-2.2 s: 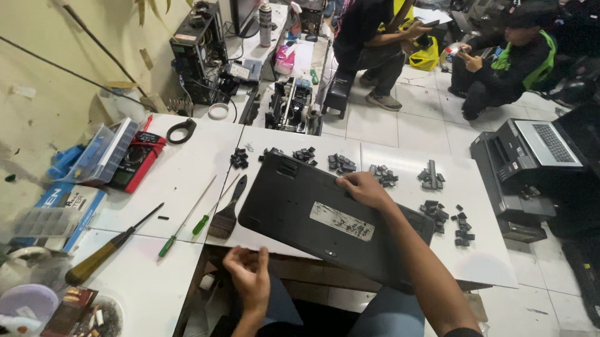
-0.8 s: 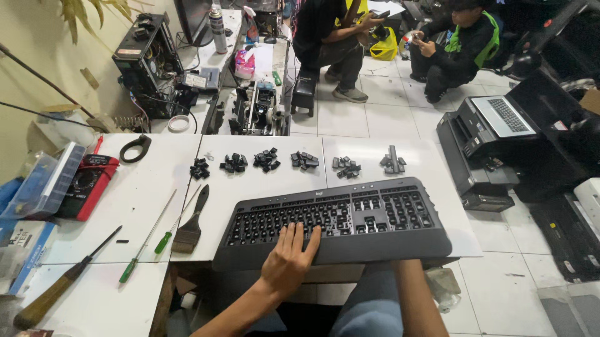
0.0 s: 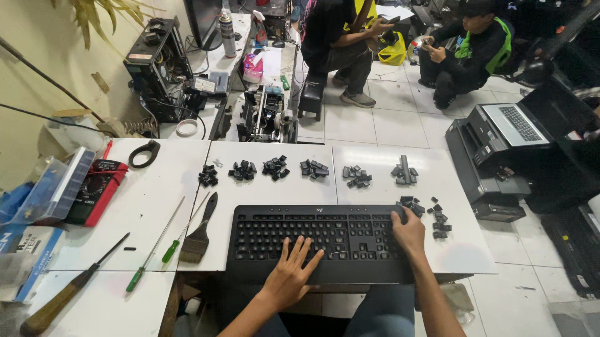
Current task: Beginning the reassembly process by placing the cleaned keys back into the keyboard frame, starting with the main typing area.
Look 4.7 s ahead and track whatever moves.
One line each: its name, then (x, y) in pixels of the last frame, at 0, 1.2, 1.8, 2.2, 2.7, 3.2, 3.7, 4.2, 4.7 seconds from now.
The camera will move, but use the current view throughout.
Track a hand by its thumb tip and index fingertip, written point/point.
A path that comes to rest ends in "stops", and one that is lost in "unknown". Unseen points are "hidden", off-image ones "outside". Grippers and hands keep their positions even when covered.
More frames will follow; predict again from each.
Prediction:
long black spacebar keycap: (405, 168) (405, 168) (405, 168) (405, 168) (407, 171) (380, 187) (296, 233) (292, 245) (291, 246)
left hand: (310, 286)/(323, 252) (314, 279)/(321, 243) (319, 292)/(323, 260) (325, 293)/(323, 259) (328, 292)/(327, 259) (329, 285)/(325, 257) (281, 247)/(277, 230) (275, 247)/(275, 241) (274, 247)/(275, 242)
right hand: (394, 213)/(402, 208) (382, 209)/(381, 199) (397, 200)/(395, 197) (412, 159)/(416, 160) (408, 152)/(409, 153) (401, 176)/(394, 167) (320, 223)/(323, 218) (312, 243)/(310, 236) (311, 248)/(309, 243)

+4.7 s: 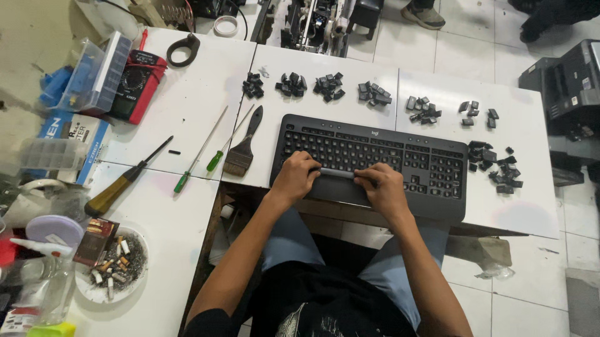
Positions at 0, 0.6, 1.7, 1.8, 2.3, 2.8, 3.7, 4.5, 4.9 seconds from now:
left hand: (318, 172)/(319, 167) (321, 169)/(318, 173) (319, 173)/(324, 167) (320, 174)/(324, 169) (321, 173)/(323, 174) (322, 170)/(324, 169) (323, 168)/(322, 172) (327, 184)/(329, 169) (276, 117)/(269, 111)
right hand: (358, 178)/(356, 173) (355, 179)/(357, 180) (356, 178)/(353, 167) (356, 181)/(352, 170) (357, 182)/(353, 177) (359, 179)/(354, 174) (360, 179)/(355, 179) (344, 190)/(343, 180) (342, 194)/(347, 177)

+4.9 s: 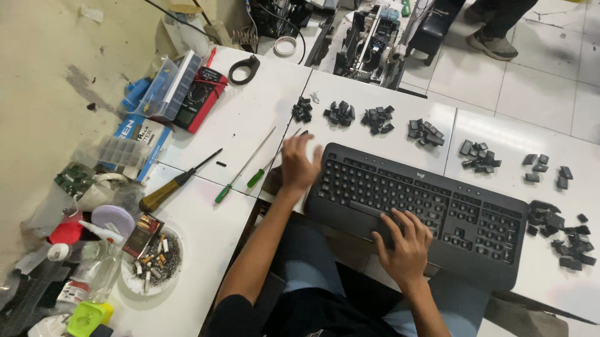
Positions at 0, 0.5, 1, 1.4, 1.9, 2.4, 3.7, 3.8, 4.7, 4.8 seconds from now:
small black keycap: hidden hidden (295, 111) (299, 117) (344, 157) (343, 152) (350, 161) stops
left hand: (319, 145)/(313, 137) (298, 119)/(300, 112) (295, 118)/(295, 110) (298, 114)/(300, 118) (347, 161)/(349, 161) (343, 153)/(345, 148) (348, 156)/(344, 164) (349, 154)/(344, 162) (346, 160)/(344, 159) (346, 161)/(344, 159)
right hand: (375, 232)/(383, 216) (373, 230)/(383, 214) (378, 230)/(387, 218) (381, 222)/(384, 213) (350, 164)/(346, 151) (348, 155)/(349, 141) (355, 165)/(352, 161) stops

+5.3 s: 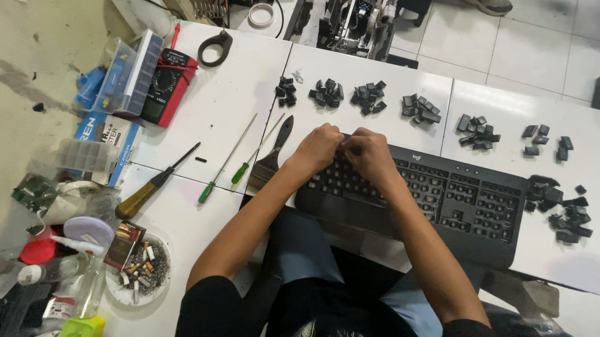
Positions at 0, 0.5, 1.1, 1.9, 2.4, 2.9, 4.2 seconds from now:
small black keycap: hidden hidden (292, 92) (359, 155) (383, 157) (359, 160) hidden
left hand: (335, 141)/(334, 148) (287, 112)/(292, 107) (295, 100)/(296, 97) (355, 158)/(359, 151) (344, 156)/(344, 155) (301, 129)/(297, 127) (379, 189)/(373, 176)
right hand: (347, 150)/(344, 147) (347, 154)/(340, 149) (354, 154)/(344, 144) (357, 162)/(363, 147) (385, 159)/(385, 153) (362, 165)/(360, 161) (372, 187)/(374, 177)

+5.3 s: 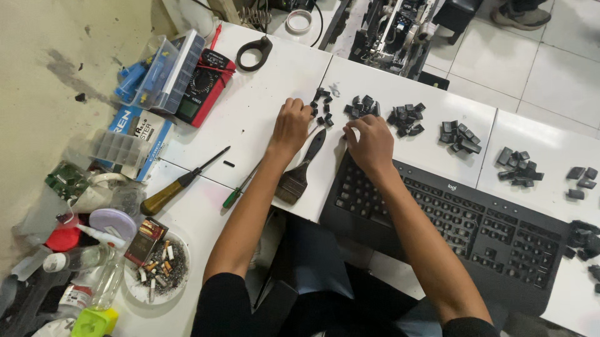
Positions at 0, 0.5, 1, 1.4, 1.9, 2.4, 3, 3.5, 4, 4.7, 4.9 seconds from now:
small black keycap: (313, 110) (313, 120) (348, 134) (383, 167) (379, 167) (381, 167) (381, 168) (376, 169) hidden hidden hidden
small black keycap: hidden hidden hidden hidden hidden hidden hidden hidden (323, 86) (400, 185) (398, 198)
left hand: (309, 117)/(309, 114) (312, 117)/(309, 120) (352, 138)/(351, 127) (379, 168)/(378, 165) (375, 168)/(376, 164) (377, 164)/(372, 164) (375, 164)/(370, 170) (354, 129)/(352, 124) (322, 85)/(324, 82) (396, 192)/(402, 186) (399, 205)/(405, 192)
right hand: (347, 128)/(350, 126) (320, 122)/(319, 116) (354, 140)/(352, 125) (391, 170)/(389, 158) (388, 171)/(384, 165) (387, 170)/(383, 167) (382, 174)/(381, 170) (378, 174)/(379, 170) (391, 171)/(390, 167) (402, 188)/(402, 179) (394, 205)/(397, 193)

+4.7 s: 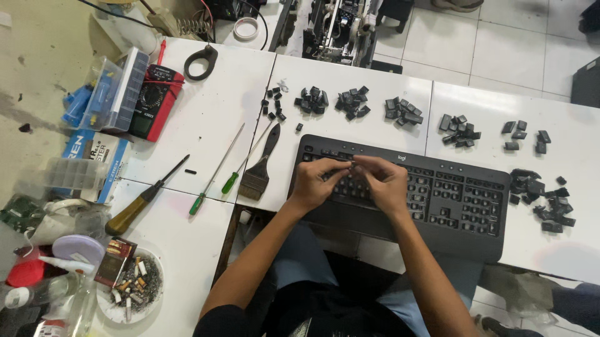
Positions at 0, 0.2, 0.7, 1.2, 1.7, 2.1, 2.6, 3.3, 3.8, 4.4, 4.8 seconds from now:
small black keycap: (352, 164) (354, 177) (369, 151) (368, 140) stops
small black keycap: hidden hidden hidden (266, 100) (331, 152) (323, 156) (310, 148) stops
left hand: (349, 171)/(352, 164) (355, 183)/(357, 169) (293, 128)/(293, 127) (266, 100)/(266, 102) (331, 150)/(334, 152) (323, 159)/(324, 150) (307, 151)/(309, 146) stops
right hand: (356, 167)/(353, 158) (352, 184)/(352, 173) (371, 149)/(369, 144) (372, 134)/(371, 130) (339, 154)/(332, 146) (329, 158)/(325, 152) (315, 153)/(315, 149) stops

